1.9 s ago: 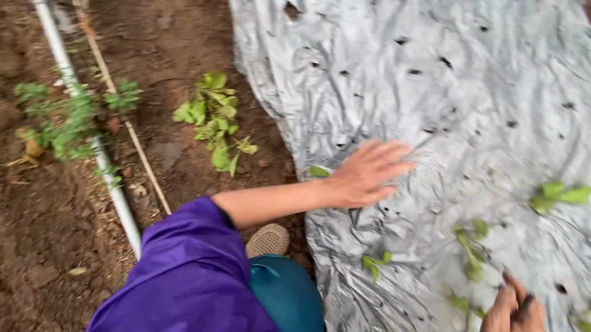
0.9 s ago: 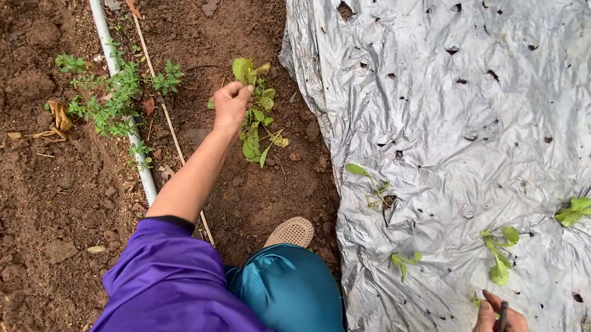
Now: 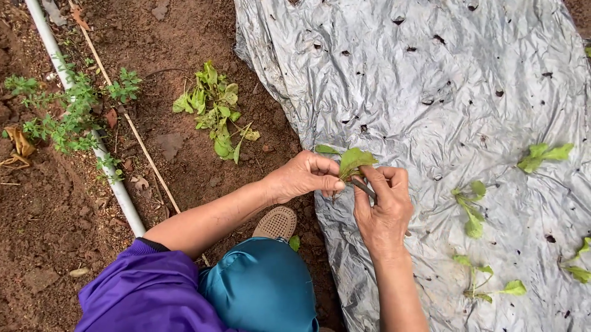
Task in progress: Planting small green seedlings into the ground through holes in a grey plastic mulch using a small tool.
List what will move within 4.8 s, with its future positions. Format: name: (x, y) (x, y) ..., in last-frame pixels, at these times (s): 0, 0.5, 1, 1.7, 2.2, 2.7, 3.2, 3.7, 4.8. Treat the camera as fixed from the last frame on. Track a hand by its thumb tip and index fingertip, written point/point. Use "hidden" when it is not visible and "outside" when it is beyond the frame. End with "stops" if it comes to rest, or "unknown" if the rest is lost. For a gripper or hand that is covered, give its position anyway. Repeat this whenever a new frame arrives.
thin dark planting tool: (372, 196) (377, 212) (449, 254) outside outside outside outside outside (572, 196)
green seedling with broad leaves: (353, 164) (357, 173) (393, 165) (516, 101) stops
withered yellow leaf: hidden hidden (400, 231) (407, 215) stops
left hand: (342, 186)/(344, 182) (349, 188)/(347, 188) (405, 183)/(402, 181) (577, 140)/outside outside (586, 147)/outside (589, 145)/outside (579, 132)/outside (561, 95)/(565, 88)
right hand: (361, 176)/(363, 167) (362, 190)/(360, 186) (451, 216)/(425, 212) outside outside outside outside outside (550, 201)/(564, 191)

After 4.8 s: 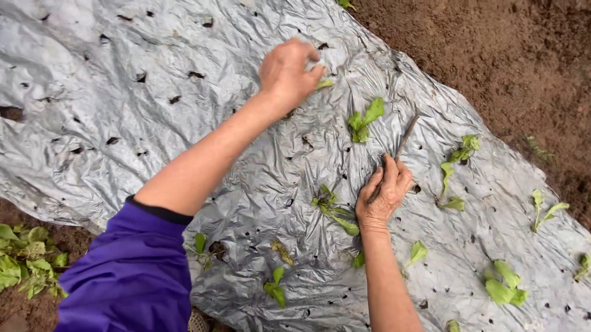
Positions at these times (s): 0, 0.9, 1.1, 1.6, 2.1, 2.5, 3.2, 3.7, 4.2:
thin dark planting tool: (395, 157) (402, 156) (402, 155) (402, 156) (403, 156) (405, 158) (406, 167) outside outside
green seedling with broad leaves: (319, 86) (408, 39) (411, 40) (415, 59) (411, 56) (407, 66) stops
thin wilted seedling: (199, 249) (199, 249) (199, 249) (199, 249) (199, 249) (199, 249) (199, 249) (175, 275) outside
left hand: (326, 74)/(323, 66) (396, 61)/(394, 58) (397, 63)/(395, 59) (391, 70)/(399, 70) (395, 70)/(389, 71) (392, 89)/(394, 68) (210, 273)/(201, 235) (197, 285)/(188, 272) outside
right hand: (383, 170)/(387, 155) (388, 169)/(391, 156) (389, 169)/(393, 155) (390, 169)/(393, 155) (391, 170)/(394, 156) (391, 172)/(394, 157) (392, 181)/(392, 171) outside outside

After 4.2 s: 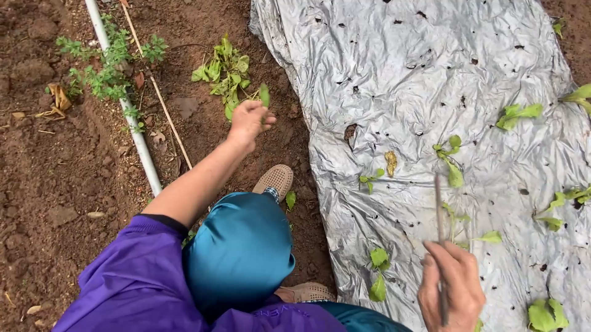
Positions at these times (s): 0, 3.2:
thin dark planting tool: (440, 244) (379, 258)
bunch of green seedlings: (224, 76) (278, 7)
left hand: (266, 111)/(268, 108) (279, 7)/outside
right hand: (430, 255)/(429, 243) (348, 274)/(360, 268)

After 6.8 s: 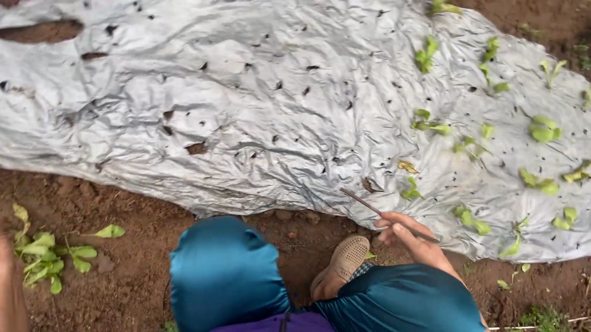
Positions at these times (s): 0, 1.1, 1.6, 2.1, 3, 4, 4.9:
thin dark planting tool: (388, 217) (396, 194) (391, 198) (389, 200) (367, 200) (433, 189) (439, 198)
two-leaf green seedling: hidden (299, 114) (299, 114) (299, 114) (299, 114) (297, 114) (334, 167)
left hand: (15, 205)/(12, 203) (334, 190)/(339, 161) (336, 194)/(338, 158) (338, 193)/(339, 155) (341, 190)/(339, 154) (312, 140)/(299, 133) (344, 183)/(344, 182)
right hand: (396, 226)/(382, 214) (394, 198)/(386, 193) (388, 202)/(380, 198) (387, 206)/(380, 202) (363, 198)/(360, 197) (435, 182)/(423, 183) (441, 189)/(431, 189)

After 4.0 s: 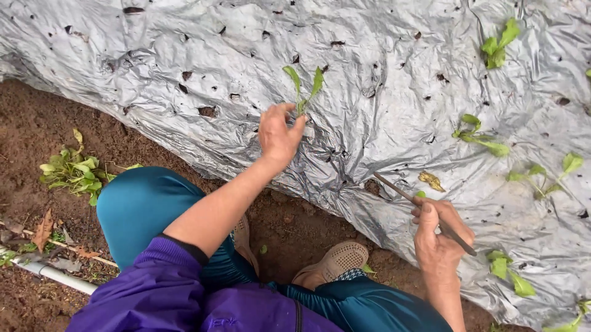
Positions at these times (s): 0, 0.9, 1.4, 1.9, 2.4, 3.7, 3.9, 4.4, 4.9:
thin dark planting tool: (423, 212) (430, 226) (415, 230) (405, 224) (392, 222) (416, 138) (413, 128) (399, 115) (386, 108)
two-leaf green seedling: (303, 92) (337, 160) (356, 177) (364, 178) (358, 178) (352, 176) stops
left hand: (309, 123)/(299, 113) (342, 180)/(343, 179) (348, 192)/(345, 184) (345, 183)/(346, 183) (343, 182)/(342, 183) (375, 137)/(387, 92) (371, 137)/(384, 92) stops
right hand: (426, 203)/(416, 202) (436, 215)/(424, 212) (419, 221)/(409, 220) (407, 218)/(399, 215) (387, 219)/(381, 216) (406, 130)/(402, 128) (410, 121)/(404, 121) (391, 108)/(386, 108) (379, 105)/(376, 104)

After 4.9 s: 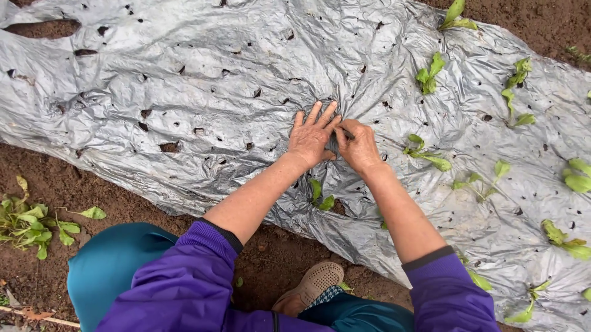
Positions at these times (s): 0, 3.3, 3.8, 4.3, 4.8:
thin dark planting tool: (344, 134) hidden (350, 164) (390, 156) (391, 173)
leafy seedling with yellowed leaf: hidden (47, 211) (94, 129) (393, 102) (388, 112)
left hand: (334, 160)/(338, 120) (33, 212)/(35, 213) (62, 144)/(55, 135) (358, 117)/(357, 103) (319, 157)/(323, 123)

